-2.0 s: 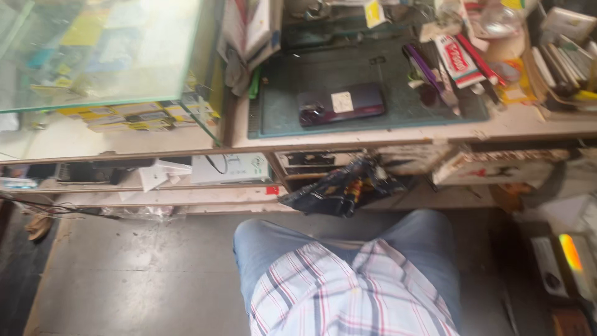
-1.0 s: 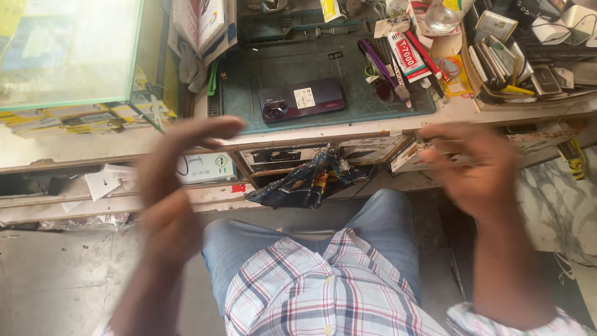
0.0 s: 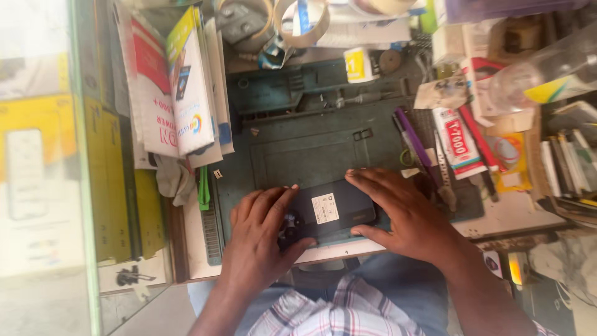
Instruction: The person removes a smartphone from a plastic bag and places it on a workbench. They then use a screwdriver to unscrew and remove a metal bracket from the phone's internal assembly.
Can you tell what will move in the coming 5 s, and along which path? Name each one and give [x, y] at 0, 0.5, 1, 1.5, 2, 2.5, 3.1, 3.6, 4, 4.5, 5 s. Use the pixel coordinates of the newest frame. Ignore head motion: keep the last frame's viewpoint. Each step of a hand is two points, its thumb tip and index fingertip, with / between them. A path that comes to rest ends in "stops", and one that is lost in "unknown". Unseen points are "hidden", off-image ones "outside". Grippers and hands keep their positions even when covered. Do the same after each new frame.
smartphone body: [326, 213] [322, 178] [320, 166] [308, 175] [319, 190] [321, 196] stops
dark phone back cover: [326, 209] [322, 168] [317, 149] [297, 150] [303, 158] [319, 203] [323, 221] [313, 217] [314, 222] [316, 229] [316, 234]
left hand: [312, 243]/[293, 183] [300, 218]/[291, 161] [298, 200]/[291, 143] [286, 197]/[283, 140] [289, 197]/[286, 148] [291, 235]/[292, 215] [273, 237]/[278, 229] [274, 244]/[265, 221] [290, 250]/[268, 219] [281, 246]/[263, 218] [278, 238]/[267, 220]
right hand: [354, 233]/[351, 174] [354, 211]/[354, 156] [348, 198]/[352, 144] [329, 196]/[334, 143] [334, 203]/[337, 163] [357, 210]/[353, 201] [365, 229]/[356, 224] [355, 234]/[342, 216] [348, 252]/[351, 220] [472, 147]/[476, 138] [508, 158]/[513, 143]

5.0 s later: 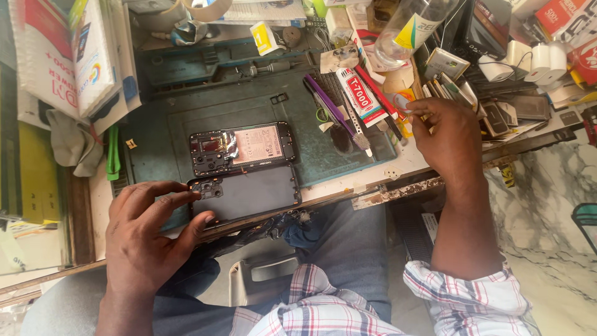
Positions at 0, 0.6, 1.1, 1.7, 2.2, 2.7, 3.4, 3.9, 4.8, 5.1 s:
T-7000 glue tube: [360, 95] [358, 94] [380, 67] [430, 90] [352, 77] [347, 86] stops
left hand: [209, 215]/[194, 195] [224, 205]/[195, 175] [219, 205]/[193, 175] [221, 205]/[192, 178] [224, 201]/[198, 175] [233, 196]/[200, 164] [237, 184]/[206, 146] [230, 194]/[194, 150] [205, 197]/[178, 157] [211, 174]/[186, 133]
right hand: [411, 119]/[411, 104] [369, 124]/[381, 108] [410, 65]/[412, 68] [463, 60]/[461, 56] [369, 104]/[372, 96] [341, 128]/[348, 117] [281, 146]/[287, 133] [297, 130]/[292, 124] [381, 119]/[384, 107] [379, 118]/[380, 106]

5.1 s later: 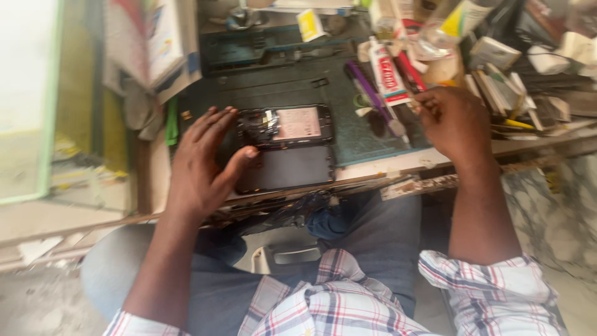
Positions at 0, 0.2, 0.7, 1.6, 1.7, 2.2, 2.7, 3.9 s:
marker with blue cap: hidden hidden hidden [218, 91] [215, 99] hidden hidden [236, 76]
stack of flat printed packets: [151, 49] [151, 49] [131, 37] [148, 38] [146, 37] [149, 20] [147, 25] [147, 25]
left hand: [252, 150]/[232, 111] [248, 130]/[230, 93] [163, 75]/[165, 50] [203, 110]/[201, 92] [201, 110]/[202, 96] [193, 74]/[188, 72] [208, 98]/[207, 92] [221, 116]/[221, 114]
right hand: [416, 111]/[418, 98] [432, 106]/[434, 94] [427, 102]/[428, 96] [417, 108]/[419, 100] [416, 108]/[419, 101] [432, 106]/[436, 99] [433, 113]/[439, 100] [452, 97]/[460, 68]

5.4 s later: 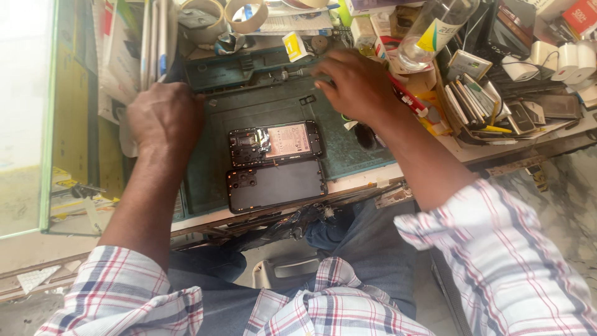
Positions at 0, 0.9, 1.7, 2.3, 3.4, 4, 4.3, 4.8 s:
silver precision screwdriver: [298, 73] [354, 112] [344, 121] [345, 120] [268, 141] [259, 149] [263, 143] [263, 142]
left hand: [199, 92]/[175, 105] [241, 171]/[229, 139] [243, 189]/[229, 140] [241, 178]/[230, 139] [224, 158]/[230, 135] [227, 161]/[231, 136] stops
right hand: [311, 81]/[312, 70] [351, 123]/[373, 82] [337, 130]/[355, 92] [340, 126]/[360, 88] [268, 156]/[262, 118] [260, 159]/[246, 134] [262, 154]/[250, 126] [256, 157]/[249, 121]

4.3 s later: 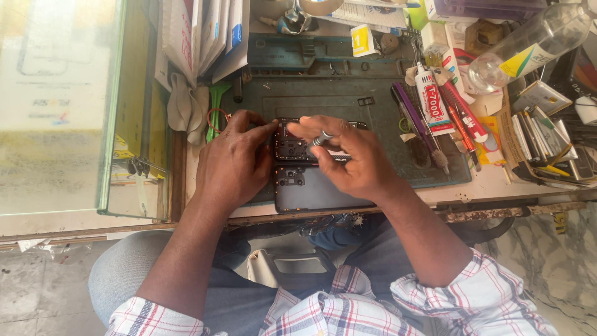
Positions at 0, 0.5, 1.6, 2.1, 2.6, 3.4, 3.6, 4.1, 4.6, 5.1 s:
smartphone body: [317, 142] [320, 141] [322, 145] [323, 142] [328, 138] [322, 135] stops
silver precision screwdriver: [319, 140] [319, 140] [318, 133] [314, 132] [324, 132] stops
left hand: [264, 149]/[275, 123] [264, 152]/[274, 124] [299, 167]/[288, 107] [301, 162]/[291, 129] [306, 160]/[299, 118] [275, 147]/[281, 125] [273, 146]/[280, 127] [268, 142]/[278, 124] [263, 140]/[277, 120] [262, 142]/[276, 121]
right hand: [311, 150]/[307, 120] [303, 152]/[308, 114] [317, 145]/[304, 104] [313, 141]/[295, 104] [320, 144]/[307, 109] [331, 139]/[316, 106] [336, 140]/[318, 105] [339, 138]/[318, 102] [333, 134]/[314, 99] [335, 137]/[313, 100]

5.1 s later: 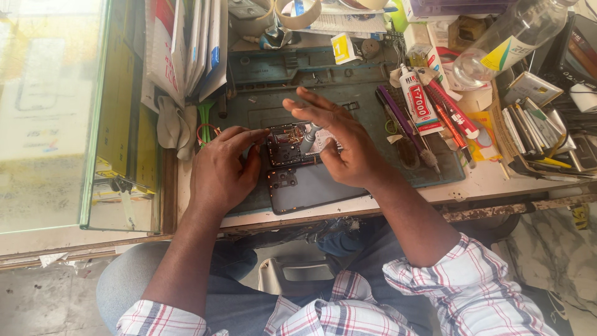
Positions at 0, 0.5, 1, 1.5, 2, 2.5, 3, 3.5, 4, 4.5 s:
silver precision screwdriver: [309, 138] [311, 133] [321, 129] [338, 118] [348, 90] [316, 90] [306, 99] [303, 101] [305, 98] [305, 96]
left hand: [253, 153]/[266, 132] [254, 153]/[266, 132] [284, 164]/[277, 144] [297, 174]/[292, 168] [292, 158]/[289, 153] [272, 153]/[267, 146] stops
right hand: [323, 143]/[294, 110] [304, 148]/[300, 98] [311, 145]/[319, 86] [328, 131]/[347, 69] [333, 102]/[360, 36] [305, 108]/[309, 57] [296, 115]/[295, 73] [298, 113]/[289, 87] [297, 112]/[291, 69] [306, 106]/[291, 67]

